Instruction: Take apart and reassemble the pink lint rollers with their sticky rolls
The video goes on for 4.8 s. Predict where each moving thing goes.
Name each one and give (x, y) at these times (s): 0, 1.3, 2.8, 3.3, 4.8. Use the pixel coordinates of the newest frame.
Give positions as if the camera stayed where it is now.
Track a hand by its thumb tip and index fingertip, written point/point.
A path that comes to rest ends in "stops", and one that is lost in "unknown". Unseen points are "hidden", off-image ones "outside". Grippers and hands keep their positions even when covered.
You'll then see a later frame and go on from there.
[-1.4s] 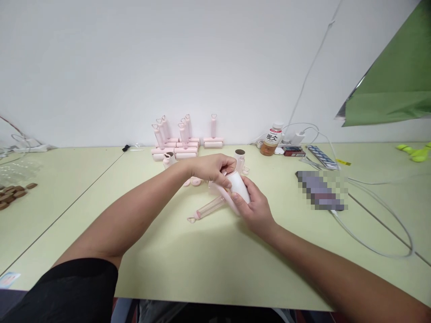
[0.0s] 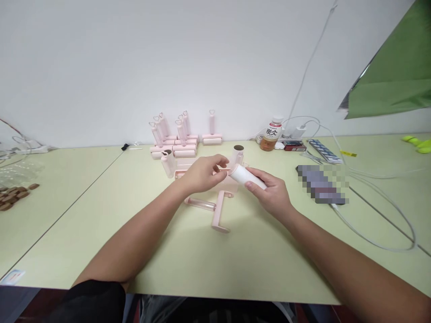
white sticky roll: (248, 178) (253, 168) (221, 157) (220, 155) (249, 174)
round pink end cap: hidden hidden (221, 266) (223, 253) (232, 217)
left hand: (228, 175)/(230, 168) (240, 215)/(236, 214) (213, 146)/(211, 149) (211, 142)/(209, 146) (204, 209)/(208, 207)
right hand: (244, 182)/(242, 171) (257, 171)/(255, 162) (232, 295)/(235, 289) (232, 263)/(229, 261) (246, 177)/(252, 168)

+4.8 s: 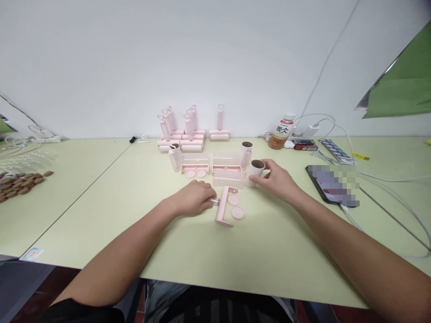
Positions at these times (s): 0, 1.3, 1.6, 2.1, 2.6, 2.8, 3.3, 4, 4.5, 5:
pink roller head frame: (223, 205) (226, 190) (225, 189) (227, 189) stops
clear pink roller handle: (213, 201) (201, 171) (212, 177) (237, 189) (249, 193) (261, 184) (250, 188) (247, 193) stops
left hand: (208, 205)/(212, 203) (203, 172)/(204, 177) (213, 178)/(216, 183) (236, 198)/(217, 200) (220, 186)/(217, 197) (213, 187)/(210, 189) (221, 207)/(217, 196) (227, 192)/(224, 195) (223, 114)/(223, 102) (222, 105)/(221, 105)
right hand: (252, 175)/(259, 166) (234, 186)/(236, 192) (232, 190)/(231, 188) (235, 185)/(230, 189) (250, 193)/(242, 188) (249, 186)/(253, 188) (243, 196)/(250, 195) (256, 189)/(263, 177) (256, 189)/(260, 186) (264, 181)/(266, 178)

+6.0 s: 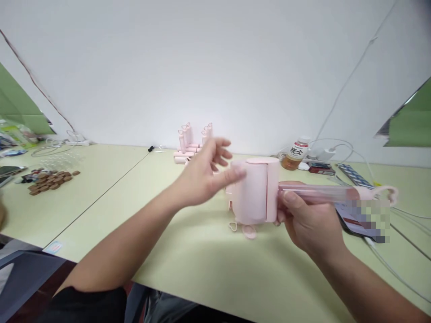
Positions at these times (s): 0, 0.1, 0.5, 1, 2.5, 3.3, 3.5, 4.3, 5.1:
translucent roller cover: (246, 193) (244, 197) (217, 191) (209, 194) (206, 191) stops
pink roller head frame: (271, 190) (267, 196) (279, 200) (277, 199) (258, 217) (249, 216) (249, 217) (266, 222) (263, 245)
clear pink roller handle: (320, 193) (309, 202) (314, 209) (314, 208) hidden hidden hidden (276, 253) (286, 277)
white sticky roll: (252, 193) (250, 198) (262, 197) (261, 195) (243, 207) (237, 219) (236, 218) (245, 220) (233, 200)
pink heart-shaped loop: (385, 196) hidden hidden hidden hidden hidden hidden (292, 262) outside
right hand: (278, 188)/(275, 200) (280, 199)/(272, 207) (292, 202)/(280, 204) (289, 200)/(280, 205) (255, 225)/(254, 235) (248, 238)/(259, 252) (249, 238)/(256, 248) (264, 230)/(265, 222) (257, 199)/(248, 204)

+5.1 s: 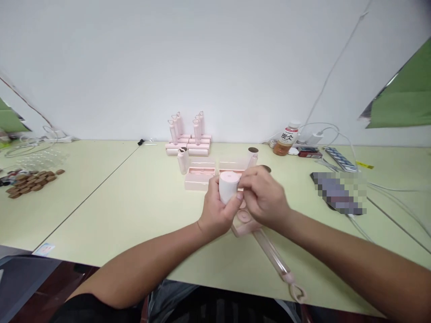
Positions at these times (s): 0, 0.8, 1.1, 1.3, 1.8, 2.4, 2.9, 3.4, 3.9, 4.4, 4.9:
white sticky roll: (228, 188) (243, 184) (244, 186) (256, 179) (259, 181) (234, 193) (232, 195) (210, 176) (191, 186) (175, 177) (180, 172)
round pink end cap: (230, 177) (219, 183) (215, 184) (204, 182) (210, 199) hidden hidden (207, 199) (207, 199) (207, 199) (202, 198)
round pink end cap: hidden hidden hidden hidden hidden hidden (253, 202) (240, 194) (210, 195) stops
left hand: (239, 192)/(227, 181) (232, 196)/(217, 179) (228, 191)/(212, 178) (218, 189)/(208, 184) (214, 204)/(214, 202) (227, 190)/(225, 182) (225, 190)/(222, 185) (203, 169)/(199, 167) (196, 187)/(188, 183) (178, 176)/(171, 171) (186, 175)/(179, 163)
right hand: (251, 185)/(243, 190) (254, 180)/(254, 179) (256, 181)/(255, 180) (267, 176)/(267, 176) (271, 179)/(270, 177) (249, 197)/(244, 188) (248, 198)/(242, 192) (239, 194)/(238, 193) (218, 203)/(213, 207) (220, 199)/(214, 201) (214, 201)/(207, 204)

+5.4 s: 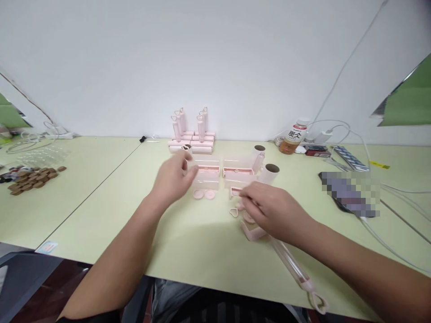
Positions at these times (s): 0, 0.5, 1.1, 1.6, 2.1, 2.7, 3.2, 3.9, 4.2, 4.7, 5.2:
pink roller head frame: (255, 231) (271, 228) (239, 214) (244, 219) (236, 225) (236, 231) (235, 247) (209, 192) (210, 186) (209, 187) (203, 187)
clear pink roller handle: (291, 260) (287, 244) (259, 215) (267, 220) (263, 227) (269, 230) (275, 240) (287, 216) (277, 224) (270, 226) (250, 218)
left hand: (198, 169)/(192, 164) (253, 234)/(242, 232) (248, 218)/(250, 212) (250, 222)/(251, 214) (246, 226)/(252, 226) (245, 239)/(254, 242) (231, 243)/(235, 261) (201, 189)/(201, 191) (196, 187)/(198, 190) (197, 186)/(201, 183) (249, 226)/(244, 212)
right hand: (244, 198)/(243, 205) (285, 251)/(305, 261) (251, 217)/(242, 210) (252, 224)/(247, 220) (253, 233)/(247, 225) (262, 240)/(258, 229) (271, 249)/(261, 228) (281, 225)/(273, 211) (275, 233)/(266, 220) (269, 233)/(260, 219) (250, 218)/(254, 230)

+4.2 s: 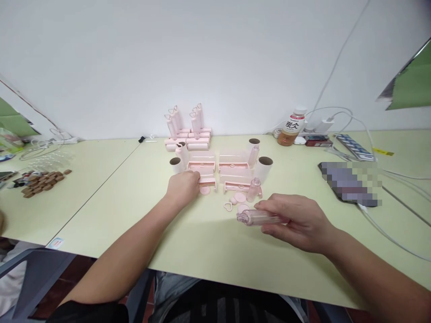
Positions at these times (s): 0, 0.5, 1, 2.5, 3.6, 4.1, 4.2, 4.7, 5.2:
clear pink roller handle: (261, 217) (256, 219) (240, 212) (172, 173) (175, 179) (177, 177) stops
left hand: (192, 184)/(194, 186) (193, 183)/(197, 180) (241, 221)/(237, 207) (178, 177)/(171, 174) (180, 196)/(173, 189) unknown
right hand: (263, 226)/(255, 213) (259, 226)/(250, 213) (242, 212)/(246, 224) (221, 215)/(226, 222) (208, 222)/(206, 222) (253, 199)/(260, 188) (249, 198)/(256, 190) (260, 208)/(262, 192) (235, 238)/(229, 207)

